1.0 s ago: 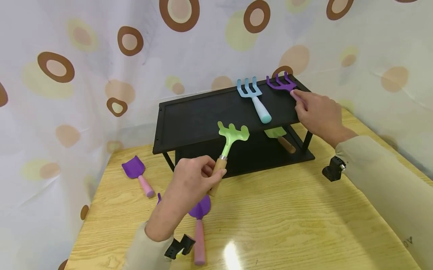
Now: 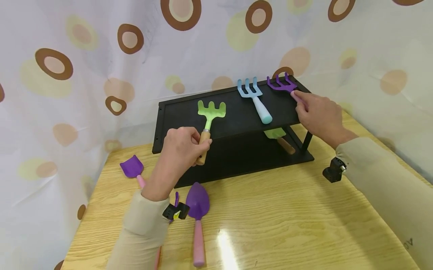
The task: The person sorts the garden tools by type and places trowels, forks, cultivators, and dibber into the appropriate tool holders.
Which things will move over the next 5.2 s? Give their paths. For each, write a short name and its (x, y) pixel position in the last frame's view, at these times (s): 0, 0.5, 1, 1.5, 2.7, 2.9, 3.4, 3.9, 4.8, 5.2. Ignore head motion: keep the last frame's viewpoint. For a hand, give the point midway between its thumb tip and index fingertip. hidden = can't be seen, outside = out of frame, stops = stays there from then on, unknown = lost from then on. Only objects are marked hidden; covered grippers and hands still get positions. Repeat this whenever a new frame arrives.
green rake with wooden handle: (207, 128) (205, 115) (203, 110) stops
left hand: (211, 144) (209, 131) (209, 120) (212, 120) (189, 129) (189, 136) (191, 153) (193, 164) (198, 201) (201, 222)

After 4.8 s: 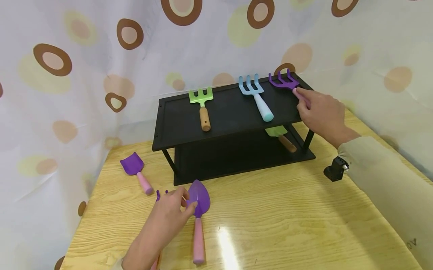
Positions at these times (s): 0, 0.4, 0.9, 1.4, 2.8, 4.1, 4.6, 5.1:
purple pointed trowel with pink handle: (198, 219) (198, 219) (198, 219) (200, 217) (224, 199) (244, 170) (245, 168) (248, 167)
left hand: (199, 199) (201, 219) (204, 234) (206, 234) (224, 213) (248, 187) (253, 178) (256, 175)

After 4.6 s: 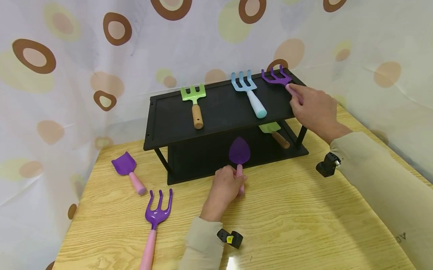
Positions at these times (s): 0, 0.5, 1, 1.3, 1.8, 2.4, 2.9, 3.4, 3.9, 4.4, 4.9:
purple pointed trowel with pink handle: (239, 166) (242, 164) (243, 162) (242, 160) (242, 160) (243, 160) (241, 154) (238, 147) (238, 145) stops
left hand: (247, 176) (250, 172) (256, 177) (256, 174) (255, 180) (265, 192) (262, 186) (262, 182) (262, 179) (261, 180) (251, 188)

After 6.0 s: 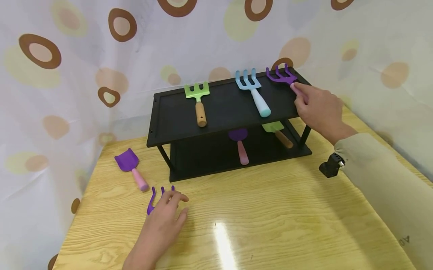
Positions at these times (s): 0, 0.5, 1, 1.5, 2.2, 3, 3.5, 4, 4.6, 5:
purple three-prong cultivator with pink handle: (153, 209) (153, 209) (158, 224) (156, 225) (156, 216) (160, 199) (159, 188) (157, 183) (155, 156) (153, 136)
left hand: (194, 201) (171, 214) (164, 223) (163, 238) (160, 226) (158, 206) (154, 197) (152, 192) (150, 170) (151, 150)

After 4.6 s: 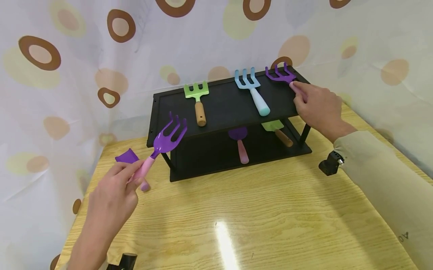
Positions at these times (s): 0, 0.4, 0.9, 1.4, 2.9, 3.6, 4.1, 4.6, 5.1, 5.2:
purple three-prong cultivator with pink handle: (153, 157) (151, 136) (154, 116) (160, 111) (165, 109) (165, 110) (170, 109) stops
left hand: (150, 170) (150, 150) (154, 137) (167, 126) (176, 122) (176, 124) (182, 124) (176, 119) (148, 120) (141, 123)

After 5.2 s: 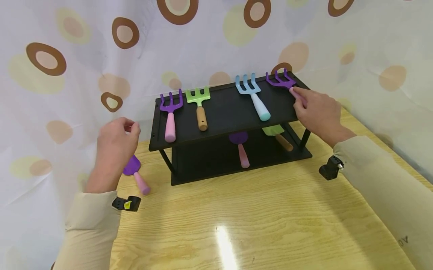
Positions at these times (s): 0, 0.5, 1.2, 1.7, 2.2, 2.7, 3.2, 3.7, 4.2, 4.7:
purple square shovel with pink handle: (136, 173) (136, 173) (136, 173) (135, 172) (135, 172) (137, 174) (137, 177) (136, 185) (136, 192) (140, 201)
left hand: (143, 127) (131, 147) (146, 170) (150, 173) (149, 177) (148, 182) (146, 186) (144, 193) (141, 202) (143, 213)

